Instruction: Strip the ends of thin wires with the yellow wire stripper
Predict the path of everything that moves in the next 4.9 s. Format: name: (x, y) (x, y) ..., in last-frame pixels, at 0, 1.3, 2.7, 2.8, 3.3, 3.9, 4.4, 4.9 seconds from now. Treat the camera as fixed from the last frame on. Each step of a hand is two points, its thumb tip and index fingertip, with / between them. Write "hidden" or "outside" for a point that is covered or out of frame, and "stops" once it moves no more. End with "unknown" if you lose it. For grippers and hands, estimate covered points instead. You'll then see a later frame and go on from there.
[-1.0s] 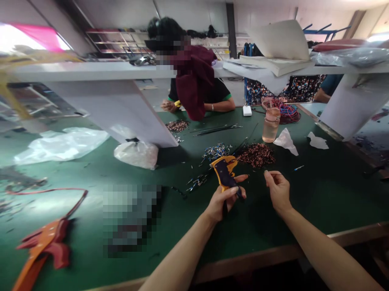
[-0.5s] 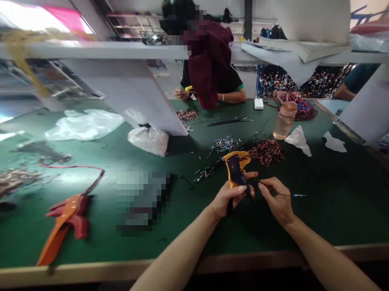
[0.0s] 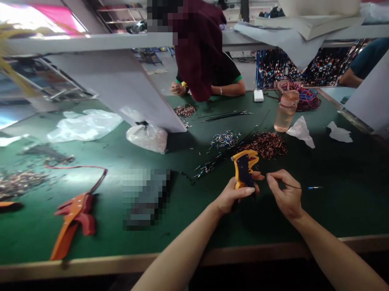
yellow and navy wire stripper: (244, 171) (245, 174) (250, 180) (251, 182) (253, 183) (248, 178) (242, 173) (244, 170)
thin black wire with blue tip: (289, 185) (285, 191) (285, 175) (286, 175) (287, 174) stops
left hand: (253, 191)/(259, 175) (259, 187)/(251, 193) (258, 203)/(263, 196) (259, 203)/(263, 197) (262, 205)/(261, 200) (259, 196)/(260, 193) (253, 189)/(257, 181) (253, 190)/(257, 181)
right hand: (269, 177)/(265, 180) (262, 183)/(260, 189) (272, 172)/(274, 178) (273, 172)/(274, 178) (272, 172)/(274, 176) (271, 167)/(272, 172) (272, 166)/(274, 170) (270, 168)/(271, 172)

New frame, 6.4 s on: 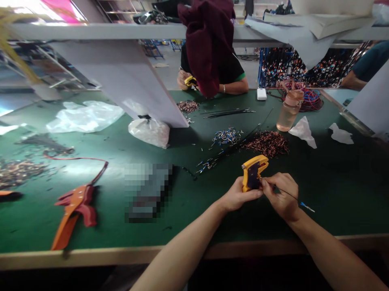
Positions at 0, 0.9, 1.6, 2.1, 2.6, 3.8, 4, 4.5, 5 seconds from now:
yellow and navy wire stripper: (252, 174) (249, 170) (252, 175) (237, 164) (243, 165) (291, 143) (287, 142) (269, 152) (252, 163)
thin black wire with blue tip: (286, 192) (288, 188) (288, 189) (286, 178) (266, 193) (303, 171) (300, 172) (286, 182) (273, 193)
left hand: (265, 197)/(261, 189) (263, 193)/(264, 180) (266, 194)/(261, 190) (255, 179)/(256, 170) (256, 185)/(261, 171) (267, 163)/(267, 152) (260, 173)/(259, 172) (257, 154)/(258, 147) (250, 167)/(267, 173)
right hand: (264, 180)/(262, 186) (268, 178)/(265, 185) (265, 178)/(263, 186) (266, 173)/(266, 181) (249, 203)/(252, 206) (287, 166)/(289, 171) (284, 167)/(285, 171) unknown

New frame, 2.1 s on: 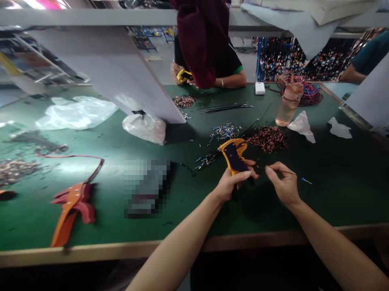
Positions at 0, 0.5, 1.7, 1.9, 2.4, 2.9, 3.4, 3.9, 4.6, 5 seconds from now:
yellow and navy wire stripper: (235, 159) (241, 160) (290, 137) (286, 136) (268, 147) (251, 158) (240, 160) (231, 157) (248, 168) (247, 167)
thin black wire with blue tip: (285, 172) (265, 187) (301, 165) (299, 167) (285, 177) (272, 187) (270, 183) (282, 168) stops
left hand: (254, 174)/(255, 165) (255, 180)/(260, 166) (266, 158)/(266, 147) (259, 168)/(258, 167) (256, 149)/(257, 142) (249, 162)/(266, 168) (240, 161)/(252, 166) (241, 171)/(244, 160) (253, 191)/(261, 171) (256, 190)/(261, 171)
right hand: (265, 168)/(265, 175) (248, 197)/(251, 200) (286, 161)/(288, 165) (283, 161)/(284, 165) unknown

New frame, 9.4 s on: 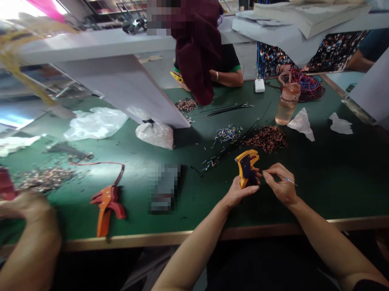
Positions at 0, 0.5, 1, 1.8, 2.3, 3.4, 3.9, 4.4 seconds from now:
yellow and navy wire stripper: (247, 168) (246, 169) (246, 170) (246, 169) (251, 172) (238, 164) (236, 163) (248, 170)
thin black wire with blue tip: (280, 175) (278, 175) (278, 175) (282, 164) (284, 163) (283, 165) (277, 171) (279, 174)
left hand: (258, 188)/(259, 172) (259, 187)/(258, 180) (259, 184)/(257, 179) (251, 187)/(258, 176) (255, 194)/(264, 182) (249, 181)/(254, 171) (249, 180)/(253, 166) (260, 189)/(260, 174)
right hand: (264, 172)/(262, 177) (263, 171)/(262, 177) (263, 172)/(263, 178) (272, 162)/(272, 168) (272, 162)/(273, 168) (270, 163)/(271, 169) (265, 169)/(264, 173) (265, 171)/(263, 177)

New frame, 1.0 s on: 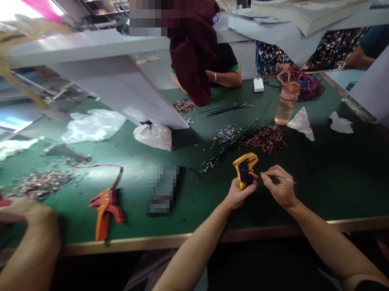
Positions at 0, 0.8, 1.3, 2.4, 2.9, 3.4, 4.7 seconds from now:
yellow and navy wire stripper: (245, 171) (245, 170) (250, 173) (237, 166) (235, 165) (247, 171) (244, 170)
thin black wire with blue tip: (278, 176) (282, 165) (284, 164) (283, 166) (277, 172) stops
left hand: (258, 185)/(257, 180) (251, 188)/(258, 177) (255, 196)/(264, 183) (248, 183)/(254, 172) (248, 181)/(253, 167) (259, 190)/(259, 175) (256, 179)/(251, 185)
right hand: (263, 173)/(262, 179) (271, 163)/(272, 169) (271, 163)/(272, 169) (270, 164)/(270, 170) (264, 170)/(264, 174) (264, 172)/(263, 179) (264, 172)/(263, 179)

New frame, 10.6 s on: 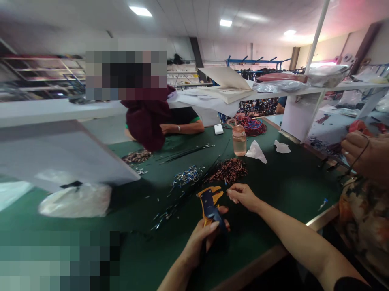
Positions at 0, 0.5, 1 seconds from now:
thin black wire with blue tip: (235, 189) (238, 182) (238, 185)
right hand: (225, 191)/(228, 197) (230, 185)/(231, 191) (230, 189)/(228, 191)

